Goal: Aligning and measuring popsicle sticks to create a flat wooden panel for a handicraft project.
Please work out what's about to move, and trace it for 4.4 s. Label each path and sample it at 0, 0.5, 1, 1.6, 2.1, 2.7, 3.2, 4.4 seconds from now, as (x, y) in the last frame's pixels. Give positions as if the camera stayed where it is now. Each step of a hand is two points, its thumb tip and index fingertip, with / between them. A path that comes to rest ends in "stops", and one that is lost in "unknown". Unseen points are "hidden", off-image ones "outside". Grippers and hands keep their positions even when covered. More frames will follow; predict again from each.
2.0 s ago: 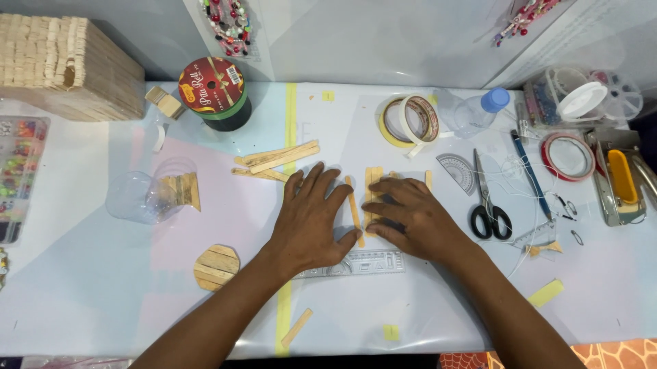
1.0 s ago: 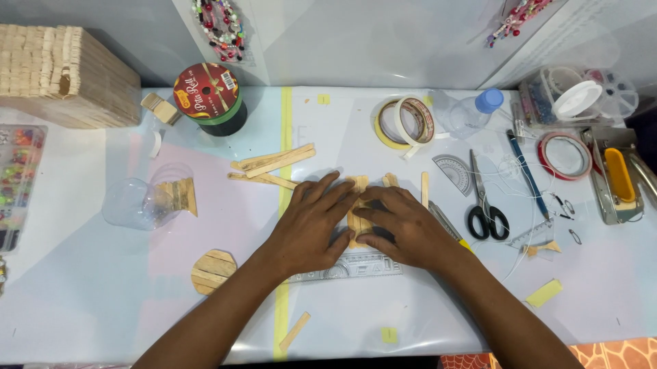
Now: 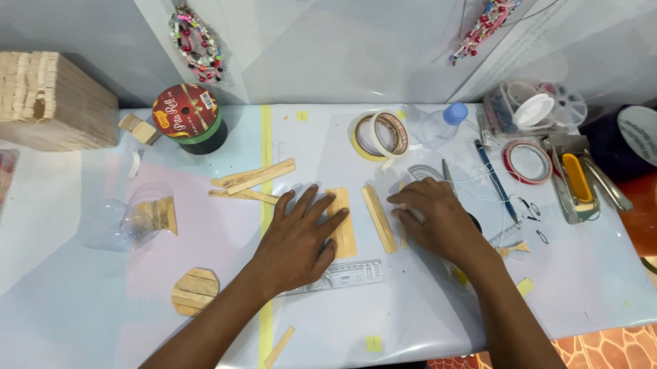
wooden popsicle stick: (376, 219) (387, 204) (373, 212) (356, 220) stops
wooden popsicle stick: (383, 217) (383, 217) (383, 217) (383, 217) (392, 204) (380, 222) (363, 219) (362, 221)
right hand: (397, 212)/(389, 203) (400, 219)/(404, 217) (386, 227)/(387, 227) (366, 235)/(358, 216) (395, 211)/(398, 201) (380, 219)/(382, 215) (376, 235)/(362, 210) (383, 215)/(374, 203)

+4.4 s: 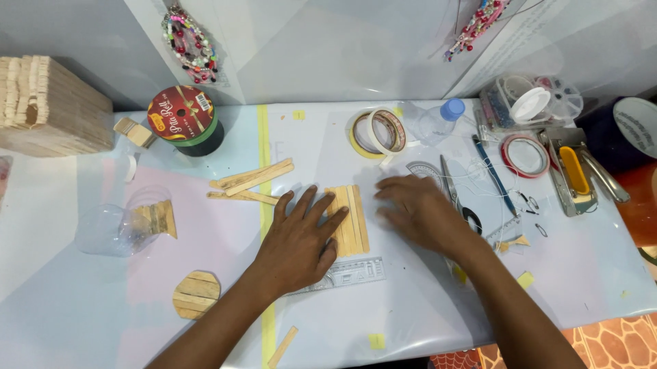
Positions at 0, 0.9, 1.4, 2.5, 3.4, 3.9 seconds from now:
wooden popsicle stick: hidden (397, 198) (379, 216) (368, 218) stops
wooden popsicle stick: hidden hidden hidden (398, 200) (394, 211) (386, 216)
right hand: (382, 211)/(373, 200) (401, 203)/(403, 204) (388, 221)/(373, 206) (381, 228)/(368, 207) (401, 208)/(401, 203) (391, 230)/(376, 202)

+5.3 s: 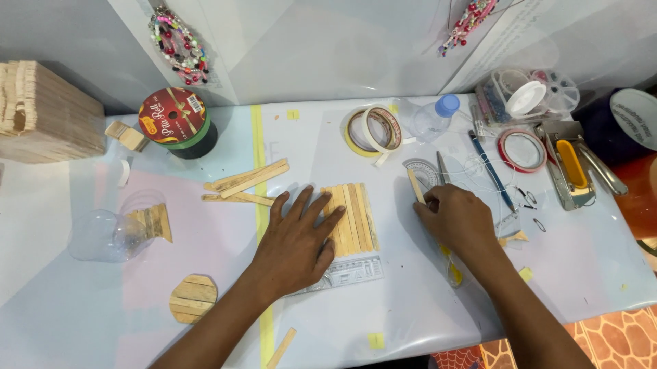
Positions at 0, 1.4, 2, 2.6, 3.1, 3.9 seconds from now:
wooden popsicle stick: (422, 198) (379, 216) (377, 216) (375, 215) (373, 214) hidden
left hand: (329, 243)/(342, 212) (330, 243)/(342, 212) (329, 242)/(342, 211) (330, 242)/(342, 211) (330, 241)/(343, 211) (231, 189)/(244, 171)
right hand: (422, 208)/(428, 200) (378, 229)/(372, 198) (386, 220)/(380, 193) (375, 223)/(371, 197) (379, 228)/(371, 204) (279, 179)/(271, 165)

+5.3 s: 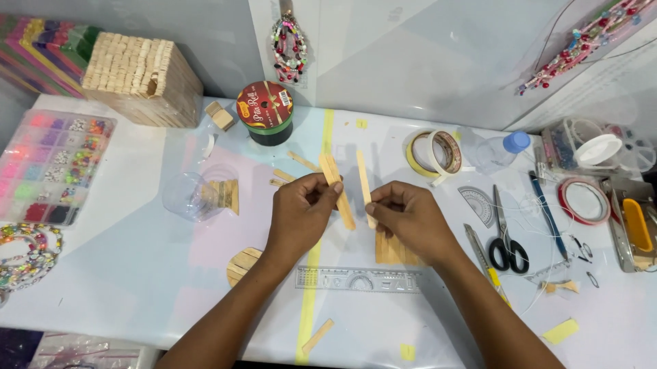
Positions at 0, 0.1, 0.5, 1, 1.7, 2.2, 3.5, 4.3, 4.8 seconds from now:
wooden popsicle stick: (364, 190) (364, 207) (357, 221) (357, 226) (357, 226) (358, 213) hidden (365, 231) hidden
wooden popsicle stick: (339, 192) (341, 203) (346, 217) (351, 215) (343, 217) (328, 220) (343, 217) stops
wooden popsicle stick: (335, 191) (337, 202) (342, 216) (331, 214) (335, 212) (321, 202) (326, 206) stops
left hand: (334, 187)/(339, 194) (337, 198)/(338, 194) (344, 211)/(339, 195) (331, 211)/(331, 194) (337, 207)/(328, 184) (323, 202)/(317, 177) (327, 205)/(321, 182) stops
right hand: (374, 211)/(368, 203) (372, 228)/(371, 211) (368, 227)/(364, 222) (357, 226)/(355, 209) (355, 222)/(353, 207) (365, 219)/(362, 197) (347, 227)/(351, 218) (371, 224)/(362, 213) (353, 232)/(343, 223)

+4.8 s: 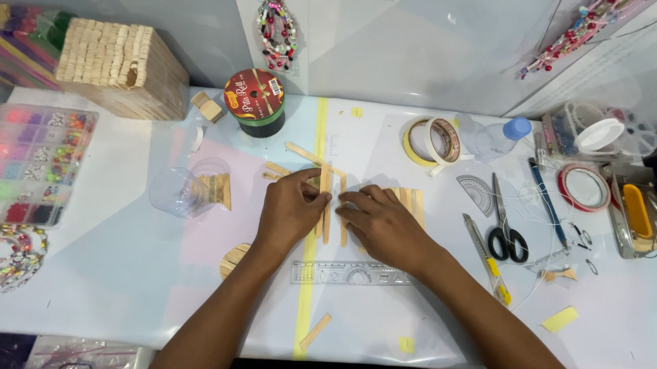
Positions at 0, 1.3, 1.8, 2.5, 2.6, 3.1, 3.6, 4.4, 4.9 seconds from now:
wooden popsicle stick: (343, 210) (345, 217) (345, 217) (345, 217) (345, 217) (353, 220) (366, 222) hidden hidden
wooden popsicle stick: (325, 201) (330, 180) (323, 166) (416, 164) (443, 168) (466, 179) (463, 181) (418, 199) (382, 212)
left hand: (325, 196)/(319, 171) (314, 170)/(315, 147) (311, 181)/(312, 146) (313, 188)/(322, 174) (327, 198)/(337, 185) (353, 231)/(357, 203) (368, 232)/(368, 205) (393, 212)/(392, 200) (388, 209)/(393, 210)
right hand: (350, 224)/(339, 215) (349, 223)/(342, 215) (333, 188)/(336, 173) (423, 179)/(419, 162) (447, 184)/(443, 166) (465, 197)/(467, 180) (463, 197)/(463, 182) (421, 215)/(416, 202) (386, 230)/(383, 226)

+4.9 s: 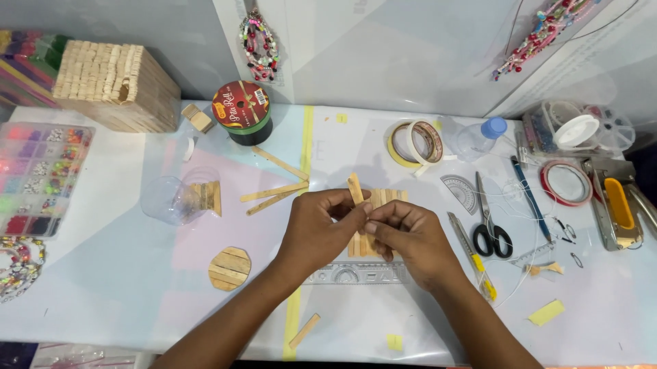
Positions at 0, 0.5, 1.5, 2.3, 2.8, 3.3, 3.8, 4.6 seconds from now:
wooden popsicle stick: (362, 210) (365, 220) (421, 189) (378, 209) (333, 223) (332, 224) (337, 221) (344, 219)
wooden popsicle stick: (274, 192) (274, 192) (274, 192) (323, 215) (315, 219) (314, 221) (321, 221) (338, 223)
left hand: (366, 206)/(371, 208) (365, 209)/(369, 204) (351, 223)/(367, 228) (321, 206)/(318, 180) (311, 210)/(323, 194) (314, 227)/(323, 205) (322, 228)/(327, 207) (338, 231)/(342, 208)
right hand: (368, 228)/(366, 224) (374, 224)/(367, 229) (423, 204)/(428, 188) (389, 216)/(379, 198) (339, 228)/(338, 209) (336, 230)/(328, 209) (343, 230)/(339, 213) (406, 215)/(398, 195)

